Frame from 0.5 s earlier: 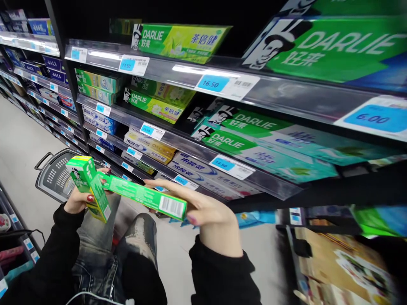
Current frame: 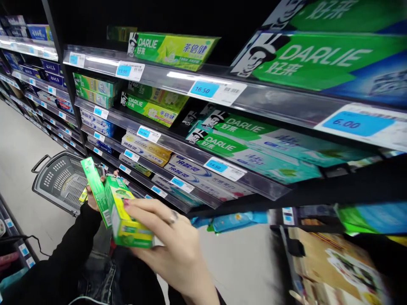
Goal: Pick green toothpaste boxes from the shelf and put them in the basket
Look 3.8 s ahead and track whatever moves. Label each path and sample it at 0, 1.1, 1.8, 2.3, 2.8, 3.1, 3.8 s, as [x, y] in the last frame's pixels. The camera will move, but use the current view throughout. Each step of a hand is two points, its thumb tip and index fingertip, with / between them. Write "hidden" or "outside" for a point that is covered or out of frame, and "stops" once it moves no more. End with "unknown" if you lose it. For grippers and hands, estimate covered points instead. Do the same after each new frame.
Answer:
green and yellow toothpaste box: [97, 191] [75, 208] [65, 210] [84, 201] [105, 200] [104, 196] [95, 193]
green and yellow toothpaste box: [126, 215] [141, 197] [133, 210] [127, 219] [123, 200] [121, 196] [127, 193]
left hand: [88, 186]/[105, 184] [68, 224]/[86, 198] [56, 230]/[77, 206] [80, 209]/[89, 197] [107, 190]/[109, 184] [100, 183]/[106, 179] [93, 182]/[96, 186]
right hand: [129, 227]/[126, 210] [170, 205]/[181, 196] unknown

